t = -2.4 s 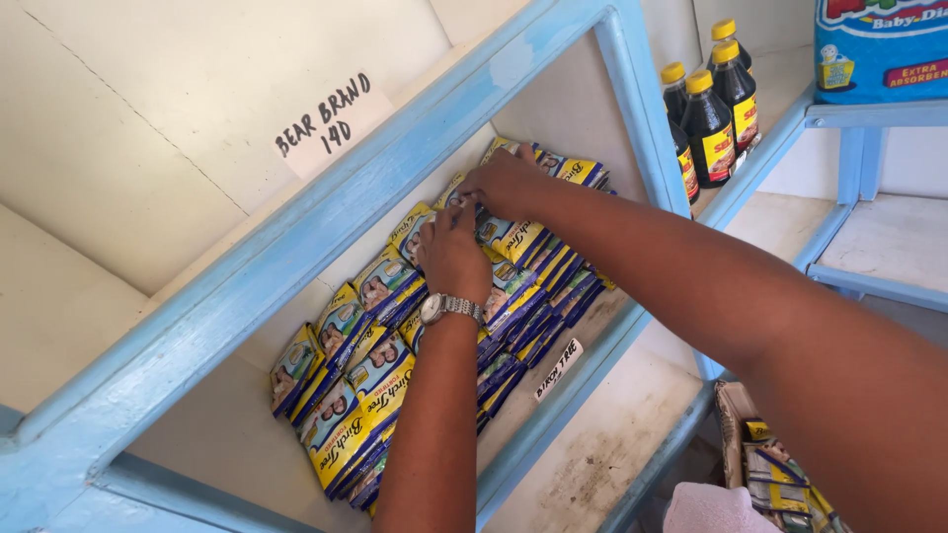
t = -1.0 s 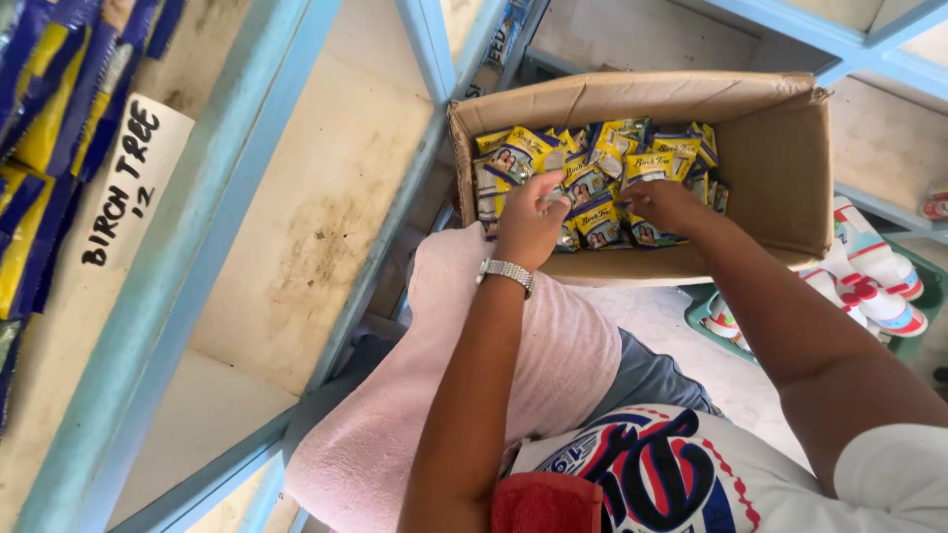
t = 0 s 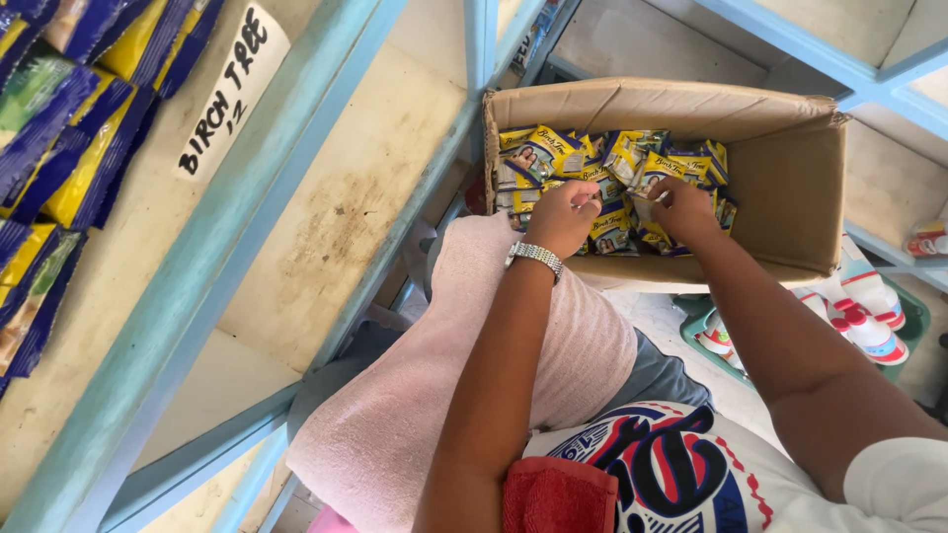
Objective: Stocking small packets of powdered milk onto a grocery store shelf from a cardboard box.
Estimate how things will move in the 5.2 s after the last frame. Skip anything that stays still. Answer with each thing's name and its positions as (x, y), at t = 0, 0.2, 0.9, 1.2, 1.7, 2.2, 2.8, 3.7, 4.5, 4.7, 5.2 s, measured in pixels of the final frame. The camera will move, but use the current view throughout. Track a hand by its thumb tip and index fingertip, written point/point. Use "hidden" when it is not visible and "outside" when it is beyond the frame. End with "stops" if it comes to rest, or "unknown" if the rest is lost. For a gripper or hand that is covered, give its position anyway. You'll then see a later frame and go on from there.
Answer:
yellow and blue Birch Tree milk packet: (656, 175) (646, 175) (606, 180) (615, 171) (612, 180) (646, 168) (658, 187) (621, 192) (605, 158) (598, 153) (575, 204)
left hand: (597, 203)/(595, 187) (599, 203)/(595, 184) (603, 171)/(591, 167) (598, 154)/(590, 177) (620, 170)/(604, 170) (635, 180)/(623, 160) (633, 196)/(636, 156) (609, 160)/(603, 143) (604, 154)/(585, 158) (600, 156)/(579, 154) (590, 242)/(573, 204)
right hand: (654, 208)/(654, 198) (649, 184)/(649, 172) (641, 147)/(642, 138) (643, 151)/(640, 152) (638, 150)/(634, 142) (671, 122)/(666, 132) (673, 139)/(668, 147) (635, 166)/(629, 169) (632, 167)/(619, 159) (619, 178)/(609, 159) (603, 210)/(588, 181)

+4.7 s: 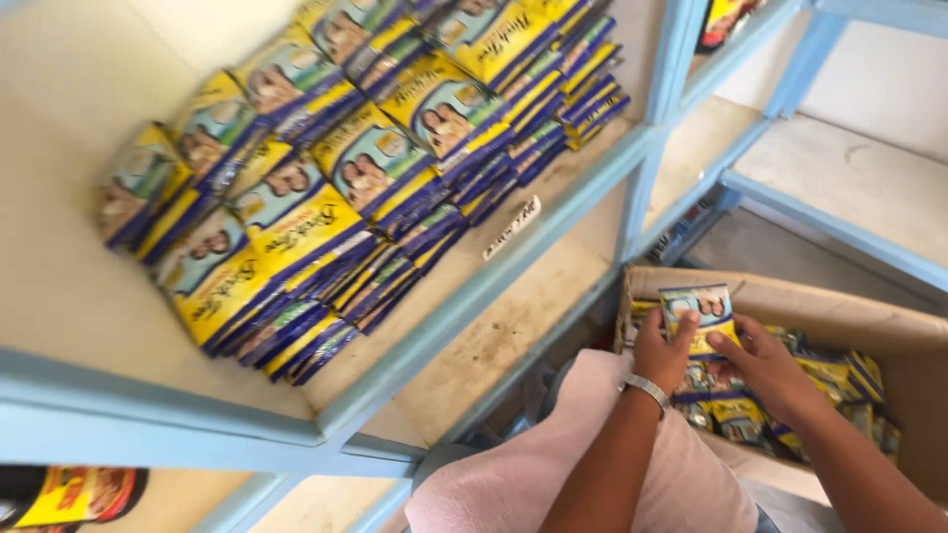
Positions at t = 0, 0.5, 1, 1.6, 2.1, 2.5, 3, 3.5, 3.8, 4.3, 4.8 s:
yellow and blue Birch Tree milk packet: (698, 317) (667, 339) (645, 366) (656, 395) (570, 282) (447, 120) (423, 105) (428, 86) (418, 84) stops
left hand: (698, 316)/(681, 315) (683, 372)/(671, 341) (671, 422)/(661, 387) (680, 456)/(662, 396) (600, 352)/(535, 275) (468, 173)/(410, 103) (452, 126)/(420, 59) (459, 126)/(435, 57) (507, 148)/(525, 71) (509, 142)/(539, 74) (564, 355)/(576, 331)
right hand: (714, 339)/(707, 327) (698, 361)/(687, 339) (669, 392)/(661, 380) (672, 412)/(664, 391) (641, 313)/(629, 248) (509, 126)/(500, 90) (458, 91)/(436, 66) (468, 66)/(445, 46) (586, 64)/(568, 44) (700, 343)/(692, 323) (708, 401)/(708, 398)

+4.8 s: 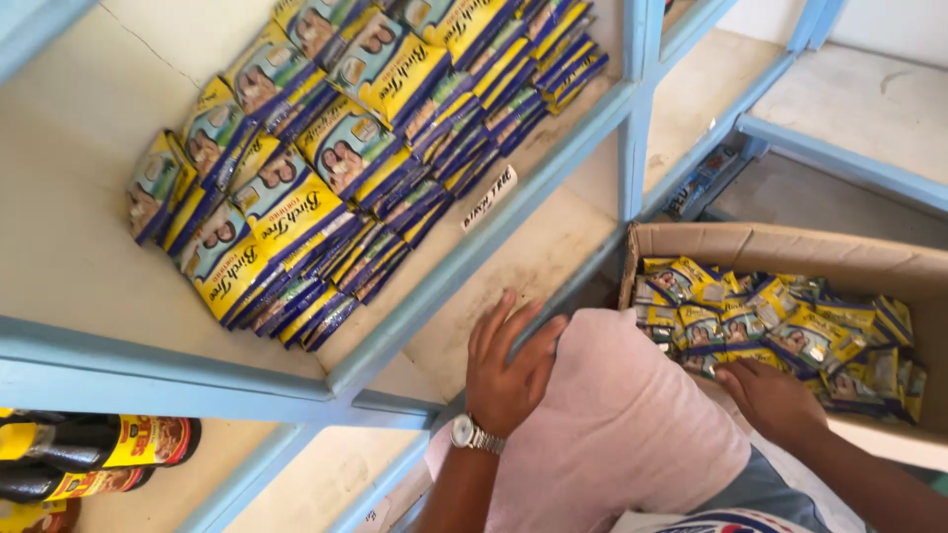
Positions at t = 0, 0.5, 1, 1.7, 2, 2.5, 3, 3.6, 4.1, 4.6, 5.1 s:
yellow and blue Birch Tree milk packet: hidden hidden hidden hidden hidden (720, 382) (683, 346) (627, 327) (627, 325) (610, 318) (615, 313)
left hand: (544, 343)/(554, 319) (533, 386)/(536, 363) (568, 382)/(577, 364) (613, 378)/(616, 371) (628, 368)/(634, 357) (666, 331)/(660, 315) (634, 323)/(650, 322) (620, 336)/(629, 320) (613, 324)/(617, 307) (584, 314)/(585, 305) (611, 322)/(605, 305)
right hand: (724, 379)/(727, 376) (723, 377)/(731, 382) (722, 378)/(728, 387) (742, 388)/(732, 374) (726, 392)/(719, 373) (734, 388)/(726, 381) (717, 347)/(711, 340) (655, 378)/(664, 341) (639, 375)/(647, 327) (640, 364)/(653, 310) (640, 346)/(633, 315)

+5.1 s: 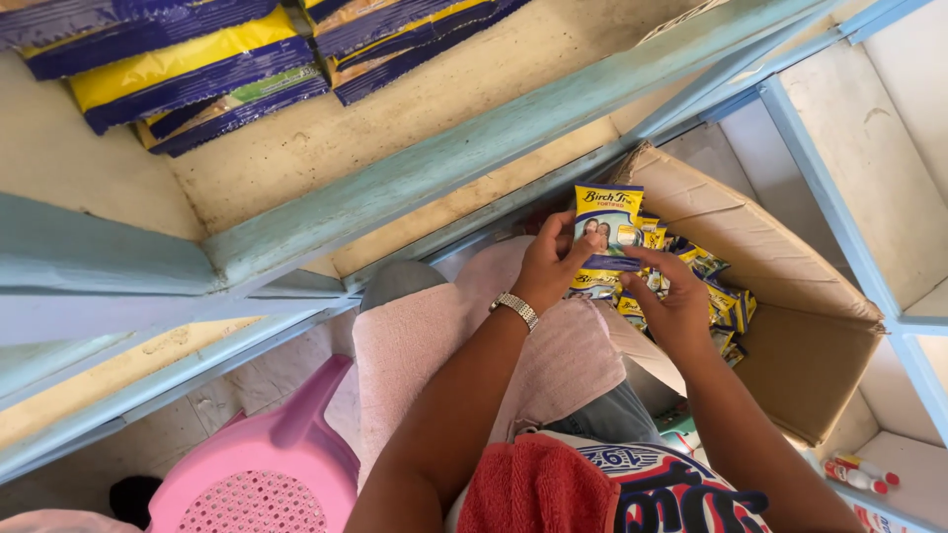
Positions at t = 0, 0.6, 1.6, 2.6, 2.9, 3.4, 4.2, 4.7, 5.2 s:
yellow and blue Birch Tree milk packet: (607, 232) (617, 259) (609, 258) (594, 263) (575, 273) (629, 263) outside hidden outside
left hand: (597, 240)/(588, 216) (605, 266)/(608, 246) (610, 262)/(598, 252) (581, 267)/(570, 235) (560, 285)/(547, 246) (615, 322)/(588, 269) unknown
right hand: (624, 279)/(637, 245) (645, 267)/(649, 255) (623, 272)/(641, 248) (609, 283)/(615, 260) (598, 296)/(601, 263) (654, 293)/(660, 243) outside unknown

